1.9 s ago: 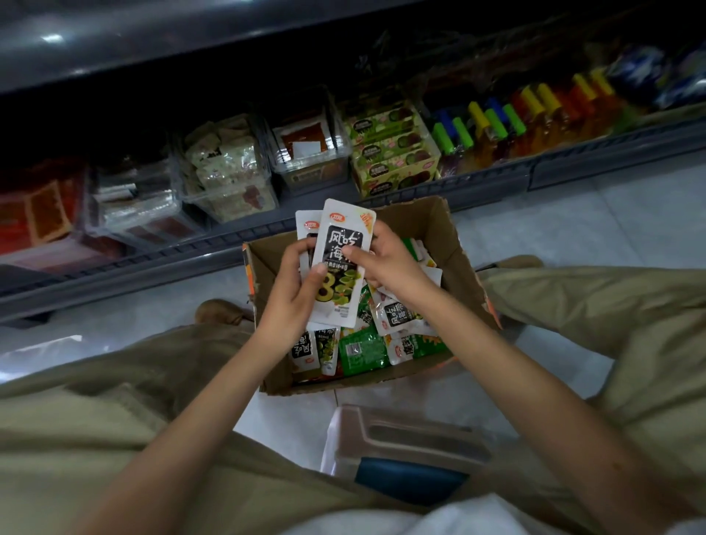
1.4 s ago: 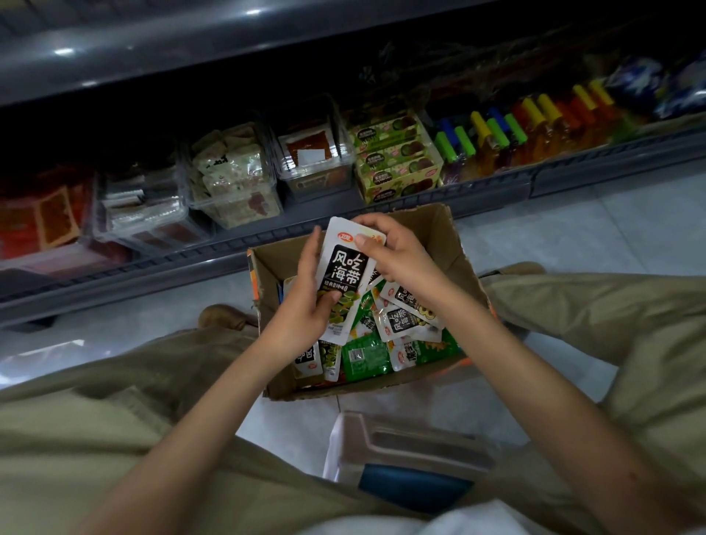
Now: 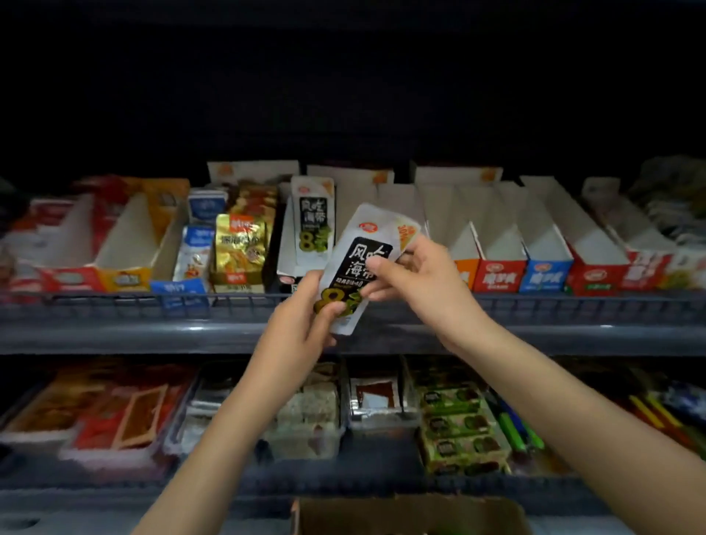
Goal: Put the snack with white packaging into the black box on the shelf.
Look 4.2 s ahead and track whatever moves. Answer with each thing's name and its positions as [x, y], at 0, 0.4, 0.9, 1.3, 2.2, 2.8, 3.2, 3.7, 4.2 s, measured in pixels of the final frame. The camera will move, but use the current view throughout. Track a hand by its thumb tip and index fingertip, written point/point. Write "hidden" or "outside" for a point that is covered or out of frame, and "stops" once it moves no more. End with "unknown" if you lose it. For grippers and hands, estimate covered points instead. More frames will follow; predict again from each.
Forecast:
white seaweed snack packets: [363, 268] [317, 204] [310, 235] [312, 224] [314, 213] [311, 219] stops
left hand: [347, 301]/[350, 277] [309, 291]/[301, 271] [279, 293]/[298, 272] [278, 300]/[298, 283] [278, 293]/[300, 260] [336, 369]/[352, 349] outside outside outside
right hand: [366, 257]/[370, 243] [320, 190]/[325, 174] [311, 217]/[308, 180] [328, 195]/[313, 161] [310, 252]/[295, 227] [396, 310]/[379, 303] outside outside outside

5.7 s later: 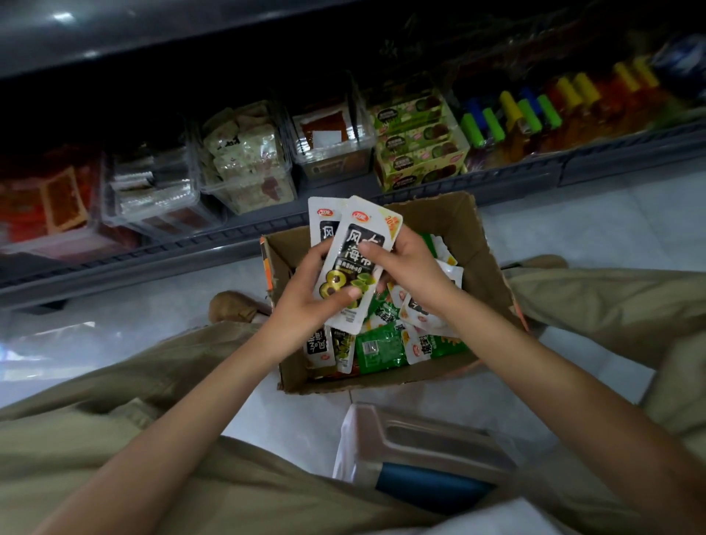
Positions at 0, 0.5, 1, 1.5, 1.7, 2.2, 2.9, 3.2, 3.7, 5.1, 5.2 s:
white seaweed snack packets: [353, 263] [377, 261] [382, 67] outside hidden outside outside outside outside hidden hidden
left hand: [362, 286]/[349, 239] [378, 285]/[364, 206] [358, 135]/[362, 105] outside outside outside outside outside outside [351, 303]/[364, 299] [351, 317]/[362, 314]
right hand: [357, 244]/[359, 223] [385, 213]/[383, 204] [415, 4]/outside outside unknown

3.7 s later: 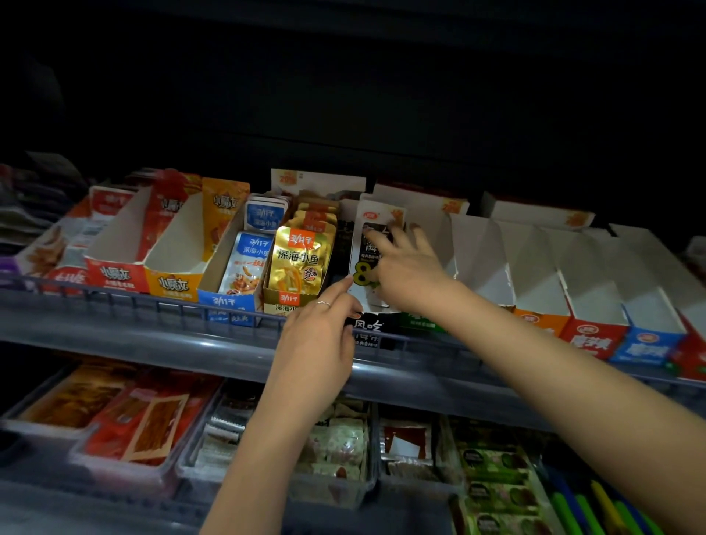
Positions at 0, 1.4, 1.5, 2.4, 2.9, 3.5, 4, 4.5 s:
left hand: [348, 329]/[362, 316] outside outside outside outside outside outside outside
right hand: [376, 284]/[375, 281] outside outside outside outside outside outside outside

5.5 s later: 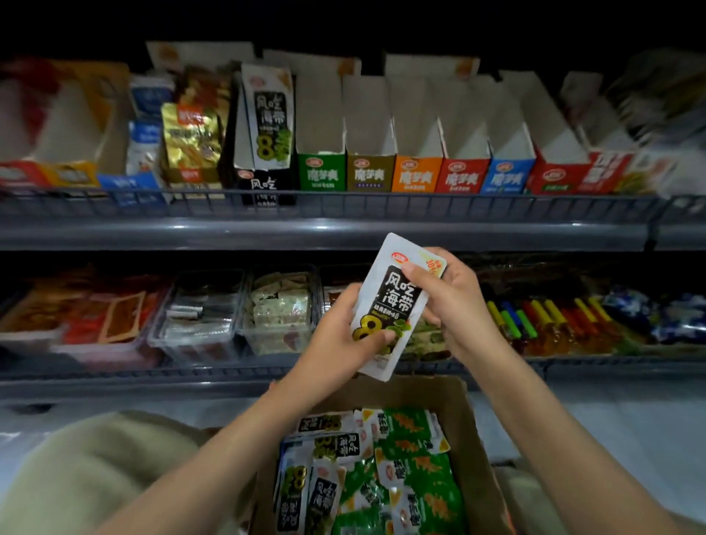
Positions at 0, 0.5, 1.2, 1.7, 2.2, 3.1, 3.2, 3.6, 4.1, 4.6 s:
white seaweed snack packets: [392, 304] [342, 199] [279, 78] [270, 123] [268, 122] [261, 125] stops
white seaweed snack packets: [323, 496] [323, 496] [323, 496] [323, 496] [323, 496] [323, 496] [323, 496] [323, 496] [322, 508] [295, 434]
left hand: [395, 332]/[387, 290] [346, 225]/[340, 192] [263, 204]/[258, 177] [260, 207]/[258, 178] [257, 207]/[259, 179] [253, 213]/[251, 192] [273, 262]/[276, 254] [298, 485]/[319, 477] [253, 441]/[274, 439] [294, 463]/[302, 423]
right hand: [404, 265]/[402, 260] [336, 190]/[349, 170] [275, 74]/[289, 73] [268, 117]/[283, 79] [282, 106]/[277, 49] [313, 161]/[293, 158] [334, 210]/[318, 211] [381, 433]/[374, 447] [327, 482]/[338, 477] [311, 405]/[312, 401]

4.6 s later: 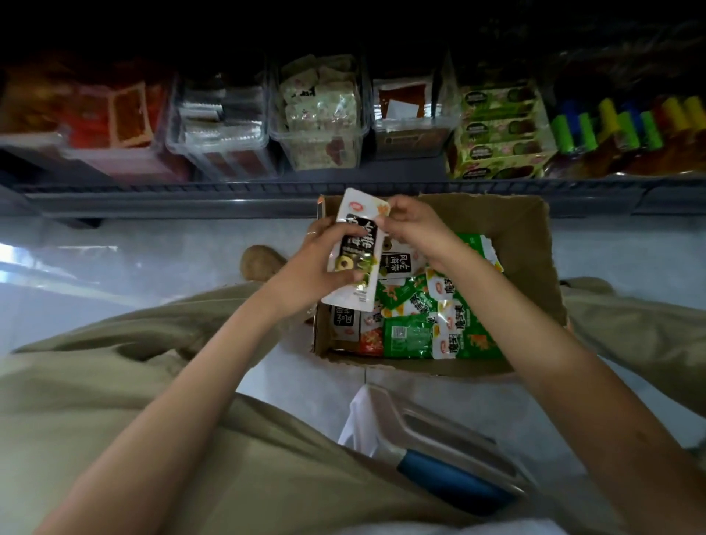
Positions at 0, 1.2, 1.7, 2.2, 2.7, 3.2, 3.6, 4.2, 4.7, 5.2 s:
white seaweed snack packets: [357, 248] [329, 199] [476, 231] [608, 94] outside outside outside outside outside outside
left hand: [359, 275]/[367, 237] [318, 210]/[336, 185] [486, 196]/[480, 150] [586, 111]/outside outside outside outside outside outside outside
right hand: [373, 220]/[374, 215] [427, 223]/[426, 220] [481, 179]/[492, 165] [604, 93]/[628, 50] unknown

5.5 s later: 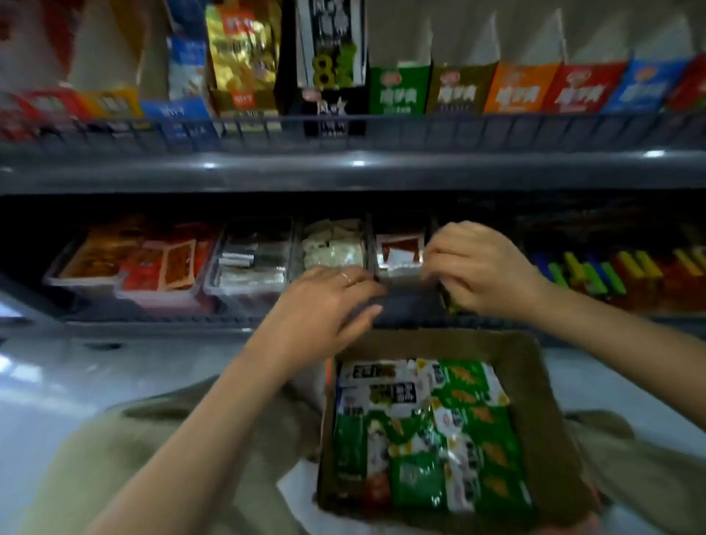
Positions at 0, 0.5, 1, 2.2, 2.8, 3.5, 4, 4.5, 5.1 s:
white seaweed snack packets: [383, 394] [383, 394] [414, 404] [325, 362] [411, 371] [507, 261] [472, 138] [351, 9] outside
left hand: [376, 305]/[378, 295] [333, 382]/[332, 385] [330, 389]/[338, 383] [308, 364]/[330, 355] [405, 349]/[400, 373] [435, 272]/[450, 227] [419, 176]/[439, 131] [330, 72]/[317, 7] [313, 106]/[323, 81]
right hand: [436, 261]/[427, 273] [417, 393]/[434, 393] [440, 383]/[443, 378] [437, 415]/[431, 406] [400, 405]/[404, 408] [483, 286]/[495, 255] [442, 142]/[457, 108] [356, 31]/outside outside

